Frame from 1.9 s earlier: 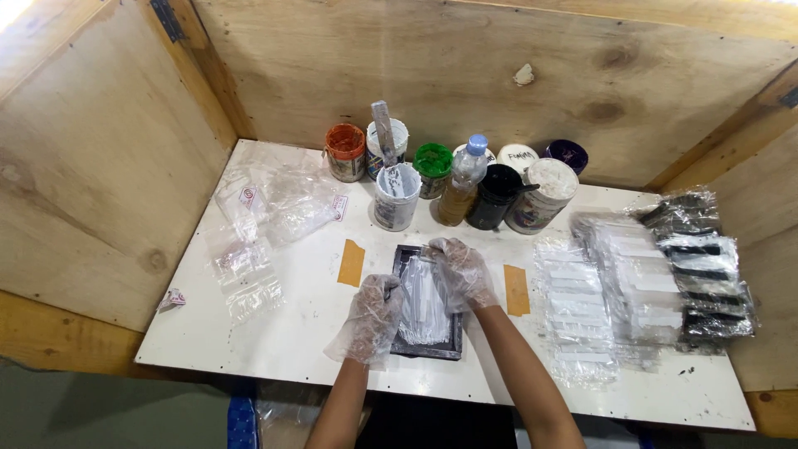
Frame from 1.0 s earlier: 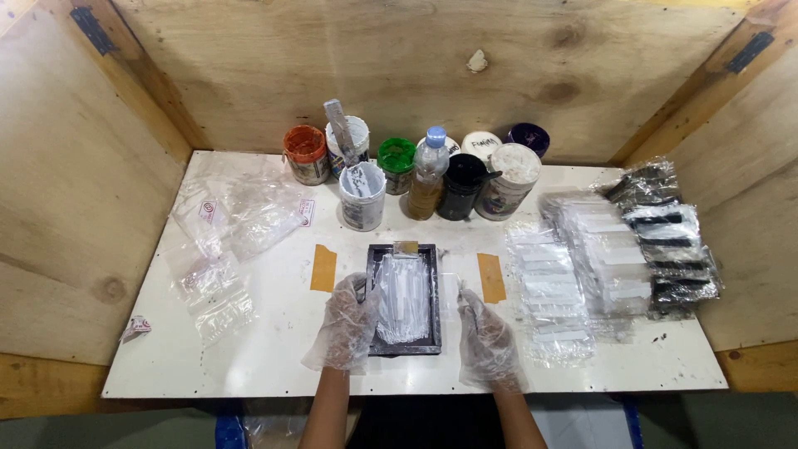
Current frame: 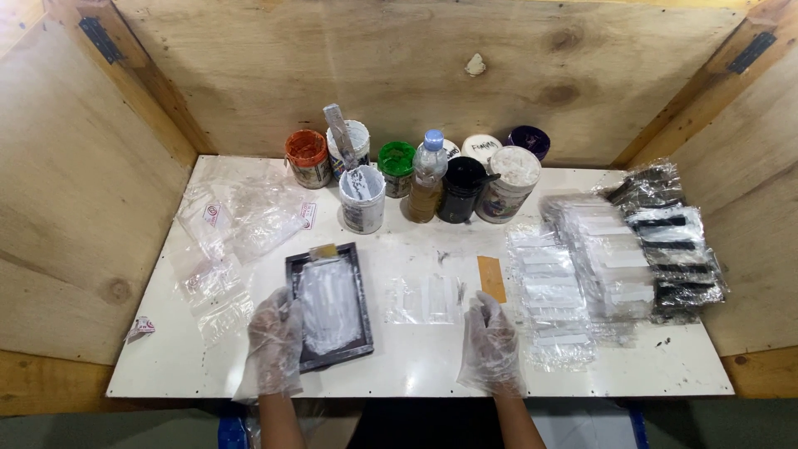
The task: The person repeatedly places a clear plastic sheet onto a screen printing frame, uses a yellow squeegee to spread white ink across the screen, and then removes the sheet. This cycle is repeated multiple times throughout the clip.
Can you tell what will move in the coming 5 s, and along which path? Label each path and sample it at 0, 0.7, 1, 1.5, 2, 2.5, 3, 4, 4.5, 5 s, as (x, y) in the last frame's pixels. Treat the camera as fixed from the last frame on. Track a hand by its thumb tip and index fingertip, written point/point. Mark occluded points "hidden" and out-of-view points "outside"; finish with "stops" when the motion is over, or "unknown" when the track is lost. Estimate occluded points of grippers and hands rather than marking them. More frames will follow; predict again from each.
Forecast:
black screen printing frame: (329, 307) (319, 308) (318, 307) (318, 308) (319, 309) (321, 307) (320, 308) (308, 312) stops
clear plastic sheet with white printed stripes: (424, 301) (427, 307) (464, 284) (550, 278) (546, 281) (548, 280) (548, 281) (544, 276) hidden hidden
left hand: (299, 301)/(304, 290) (284, 307)/(283, 297) (282, 309)/(289, 304) (284, 313)/(296, 312) (284, 312)/(295, 311) (288, 313)/(299, 312) (287, 312)/(298, 312) (275, 306)/(267, 292) (238, 300)/(220, 305) (212, 302)/(214, 300)
right hand: (476, 308)/(481, 293) (464, 297)/(461, 295) (498, 299)/(500, 299) (561, 321)/(556, 315) (552, 315)/(549, 311) (551, 317)/(561, 314) (551, 317)/(565, 317) (493, 293)/(506, 289) stops

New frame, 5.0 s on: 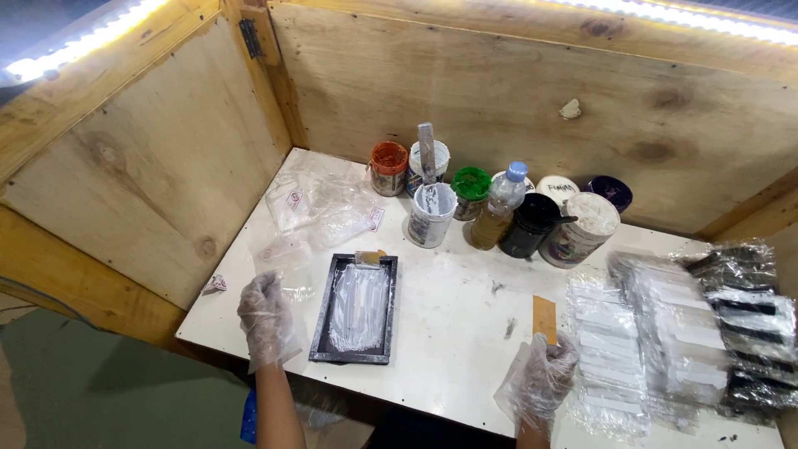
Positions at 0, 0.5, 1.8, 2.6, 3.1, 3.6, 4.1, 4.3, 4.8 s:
clear plastic sheet: (284, 264) (310, 257) (504, 325) (517, 332) (500, 312) (506, 343) (496, 328) (488, 332) (462, 322)
crumpled clear plastic sheet: (339, 218) (337, 232) (485, 283) (297, 210) (340, 165) (346, 155) stops
left hand: (275, 278)/(276, 277) (338, 278)/(333, 282) (481, 277)/(473, 262) (310, 230)/(314, 239) (328, 245)/(328, 221) (484, 312)/(469, 287) (451, 294)/(454, 296) (430, 278)/(431, 283) (404, 285)/(401, 277)
right hand: (542, 339)/(553, 337) (520, 337)/(540, 328) (510, 344)/(503, 337) (546, 346)/(541, 344) (527, 345)/(530, 337) (540, 356)/(533, 336) (547, 349)/(549, 347) (538, 342)/(546, 340) (519, 347)/(548, 333)

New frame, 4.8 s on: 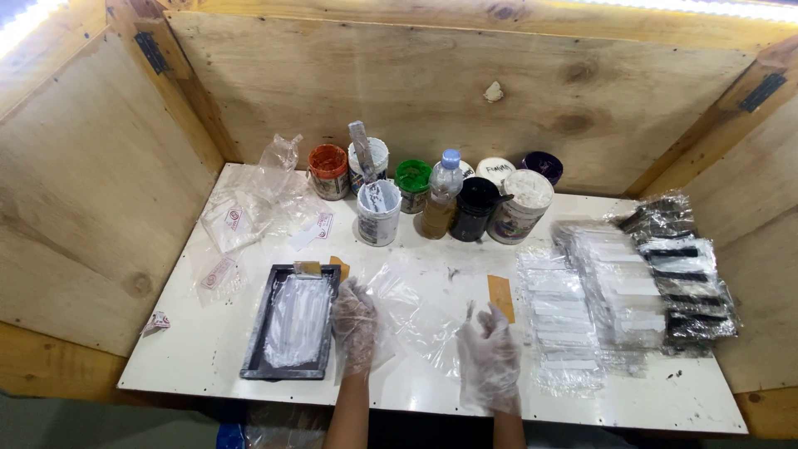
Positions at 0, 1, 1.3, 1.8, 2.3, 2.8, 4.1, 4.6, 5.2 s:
black screen printing frame: (294, 321) (294, 321) (294, 321) (294, 321) (294, 321) (294, 321) (294, 321) (272, 330) (363, 297)
clear plastic sheet: (418, 314) (409, 321) (414, 319) (420, 319) (419, 316) (419, 314) (402, 314) stops
left hand: (358, 288)/(354, 280) (351, 316)/(339, 312) (352, 316)/(337, 311) (355, 322)/(338, 315) (346, 318)/(329, 306) (340, 315)/(326, 303) (365, 314)/(347, 293) (235, 346)/(236, 352) (331, 337)/(334, 348)
right hand: (473, 328)/(499, 310) (481, 311)/(509, 284) (486, 313)/(514, 282) (489, 310)/(516, 281) (493, 308)/(519, 282) (512, 302)/(536, 289) (458, 322)/(474, 293) (482, 306)/(498, 286) (532, 307)/(538, 290)

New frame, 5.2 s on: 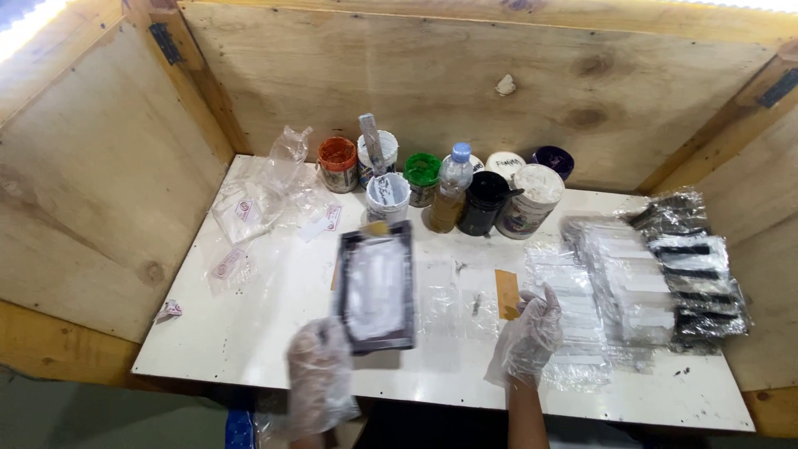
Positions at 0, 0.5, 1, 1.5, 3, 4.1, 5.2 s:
black screen printing frame: (375, 287) (471, 313) (473, 316) stops
small yellow squeegee: (375, 229) (375, 229) (375, 229) (375, 229) (479, 265) (478, 328) (475, 266)
left hand: (339, 329)/(341, 340) (433, 329)/(435, 338) (439, 338)/(437, 338) (446, 337)/(437, 339) (452, 349)/(452, 298) (449, 352)/(448, 303) (445, 342)/(447, 296)
right hand: (540, 302)/(546, 286) (563, 310)/(559, 297) (570, 313)/(569, 302) (590, 325)/(589, 313) (482, 268)/(480, 251) (497, 337)/(486, 322) (485, 273)/(482, 273)

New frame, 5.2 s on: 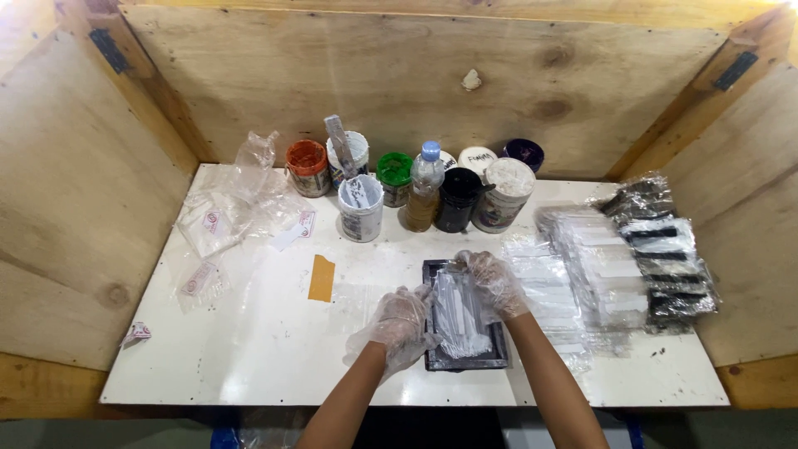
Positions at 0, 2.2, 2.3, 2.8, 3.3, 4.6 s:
black screen printing frame: (463, 314) (456, 315) (456, 316) (474, 309) (516, 316) (430, 326)
left hand: (433, 341)/(433, 294) (379, 295)/(388, 282) (381, 297)/(388, 283) (383, 295)/(399, 283) (414, 319)/(419, 292) (387, 303)/(392, 287)
right hand: (469, 269)/(466, 268) (488, 331)/(504, 325) (489, 331)/(502, 327) (507, 333)/(508, 338) (552, 341)/(561, 350) (456, 340)/(468, 341)

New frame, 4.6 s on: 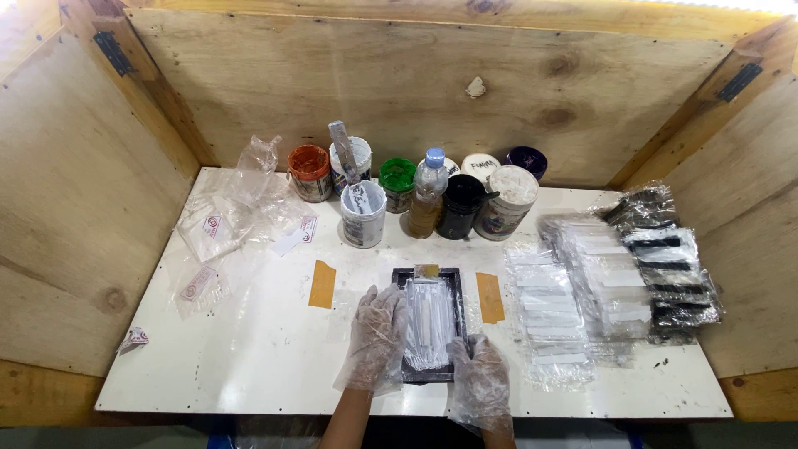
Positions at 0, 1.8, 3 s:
small yellow squeegee: (426, 271) (432, 343) (431, 322)
left hand: (385, 302)/(390, 286) (401, 301)/(405, 294) (402, 311)/(391, 289)
right hand: (454, 338)/(465, 339) (447, 349)/(443, 342) (433, 319)/(429, 324)

